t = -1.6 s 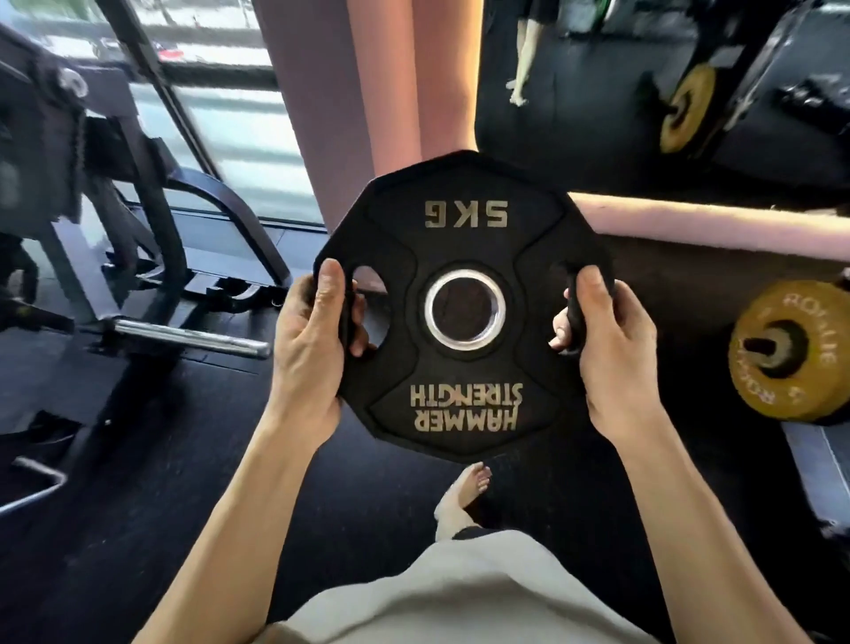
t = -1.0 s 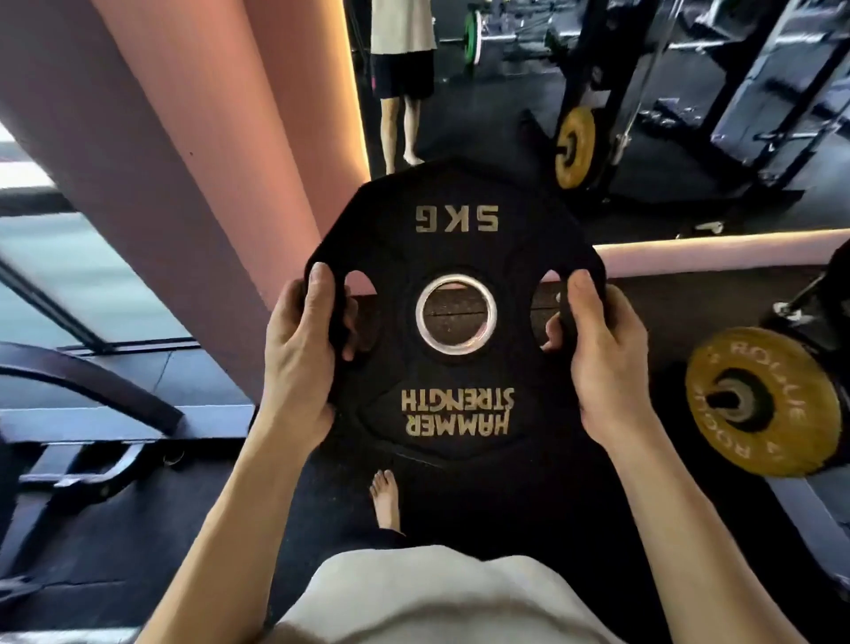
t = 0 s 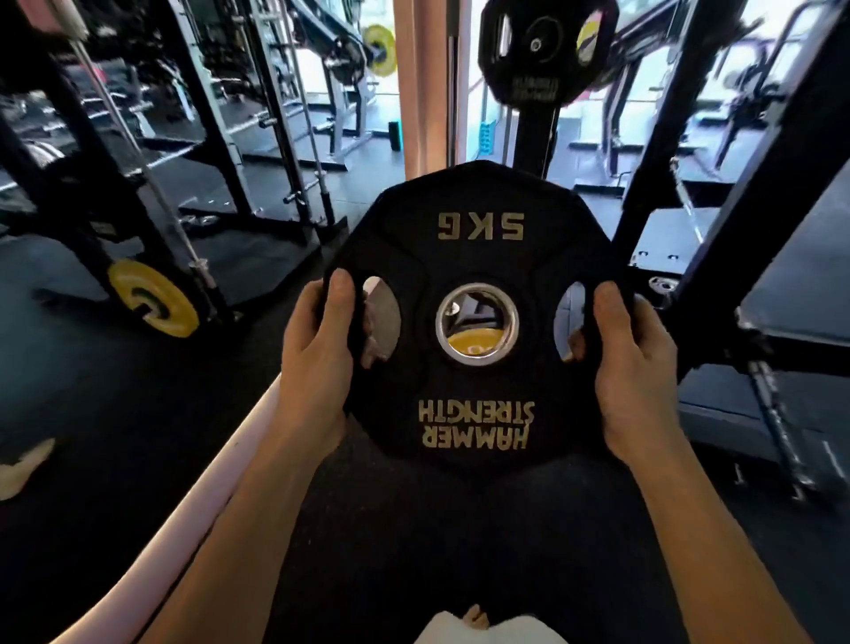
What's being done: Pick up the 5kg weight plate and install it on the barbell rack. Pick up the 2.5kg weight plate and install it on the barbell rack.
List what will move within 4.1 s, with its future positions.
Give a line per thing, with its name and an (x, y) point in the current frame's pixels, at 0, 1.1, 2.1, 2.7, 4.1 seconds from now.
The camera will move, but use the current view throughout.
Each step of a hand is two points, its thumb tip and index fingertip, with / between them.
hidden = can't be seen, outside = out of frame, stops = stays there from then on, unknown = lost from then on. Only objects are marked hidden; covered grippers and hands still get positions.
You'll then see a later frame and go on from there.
black 5kg weight plate: (477, 324) (542, 19) (546, 37) (548, 35) hidden
left hand: (350, 261)/(373, 286) outside/(481, 5) (491, 6)/(497, 16) (499, 17)/(491, 35) (476, 409)/(464, 412)
right hand: (607, 274)/(590, 305) outside/(610, 15) outside/(605, 15) (600, 12)/(606, 38) (572, 465)/(562, 477)

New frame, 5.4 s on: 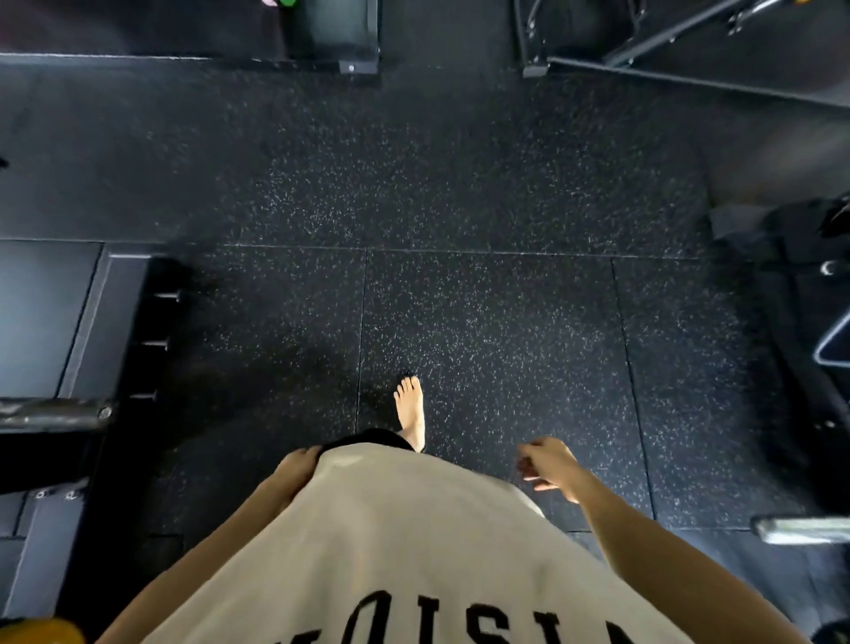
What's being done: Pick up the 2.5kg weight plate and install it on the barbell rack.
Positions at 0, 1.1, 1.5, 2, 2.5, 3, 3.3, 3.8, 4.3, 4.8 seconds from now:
right hand: (521, 442)/(520, 452) (432, 61)/(436, 58) outside outside outside outside outside outside outside outside

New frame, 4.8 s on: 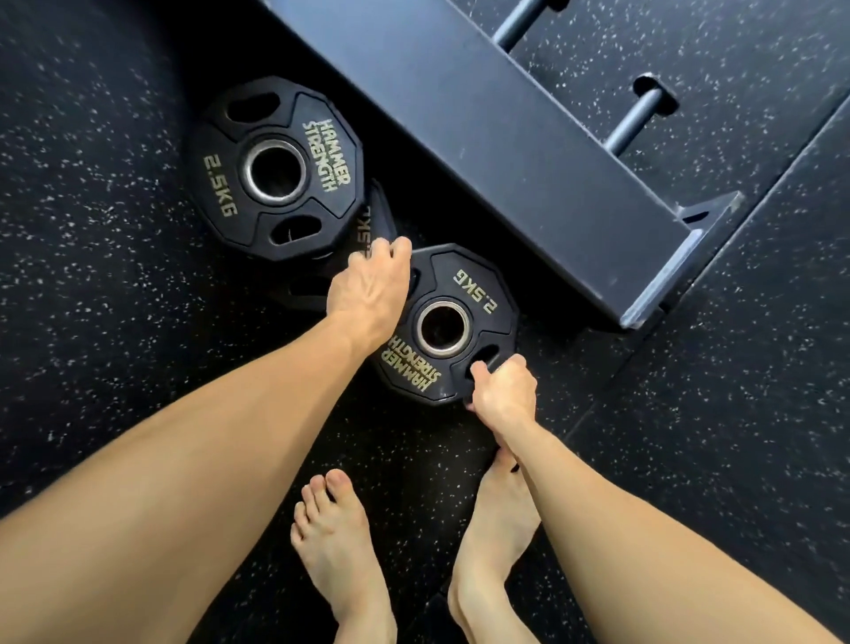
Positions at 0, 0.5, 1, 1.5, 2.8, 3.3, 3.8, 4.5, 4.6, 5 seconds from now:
black 2.5kg weight plate: (442, 328) (420, 415) hidden hidden hidden hidden hidden hidden hidden hidden
left hand: (381, 286)/(391, 247) (252, 378)/(213, 326) unknown
right hand: (484, 361)/(505, 367) (553, 456)/(546, 438) unknown

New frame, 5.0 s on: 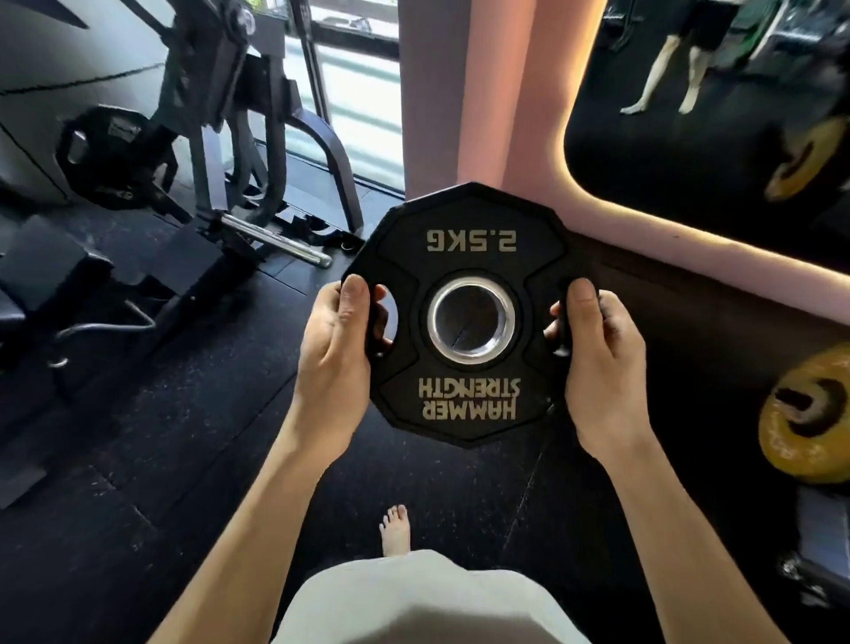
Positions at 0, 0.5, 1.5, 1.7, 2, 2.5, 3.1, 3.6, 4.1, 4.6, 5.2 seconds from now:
black 2.5kg weight plate: (471, 320) (505, 123) outside outside outside outside outside hidden hidden hidden hidden
left hand: (361, 266)/(389, 288) (447, 87)/(458, 108) outside outside outside outside outside unknown
right hand: (577, 271)/(549, 303) (571, 107)/(553, 129) outside/(721, 9) outside/(788, 11) outside outside outside unknown

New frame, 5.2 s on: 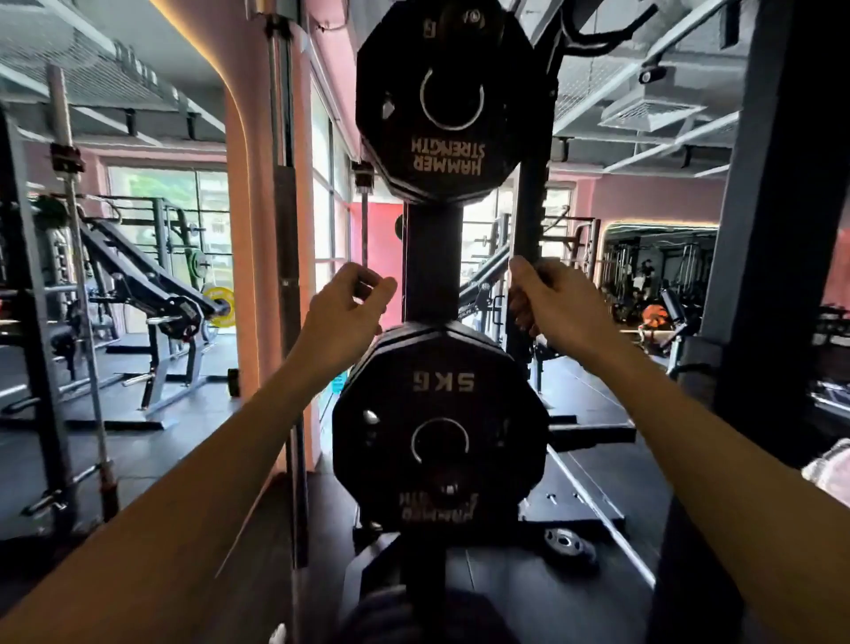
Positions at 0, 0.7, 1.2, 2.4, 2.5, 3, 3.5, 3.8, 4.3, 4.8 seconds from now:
left hand: (392, 285)/(384, 299) outside unknown
right hand: (516, 265)/(515, 302) outside unknown

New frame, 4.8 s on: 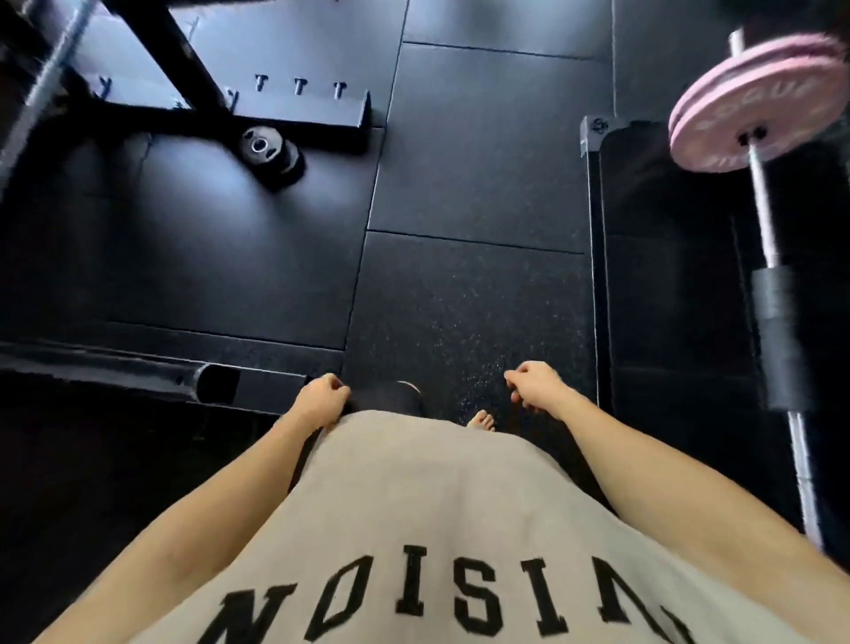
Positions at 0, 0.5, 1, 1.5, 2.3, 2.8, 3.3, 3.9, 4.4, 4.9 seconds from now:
black 2.5kg weight plate: (260, 145) (260, 145) (260, 145) (260, 145) (260, 145) (257, 149) (248, 132) outside outside outside
left hand: (346, 387)/(341, 390) (318, 248)/(315, 256) (263, 156)/(264, 165) (200, 92)/(202, 99) (226, 137)/(226, 145) (244, 141)/(239, 147) (227, 135)/(227, 145) (146, 3)/(149, 10) outside outside
right hand: (505, 367)/(507, 380) (434, 193)/(442, 198) (338, 90)/(343, 87) (262, 22)/(268, 25) (265, 136)/(266, 138) (274, 158)/(275, 162) (265, 122)/(275, 129) outside outside outside

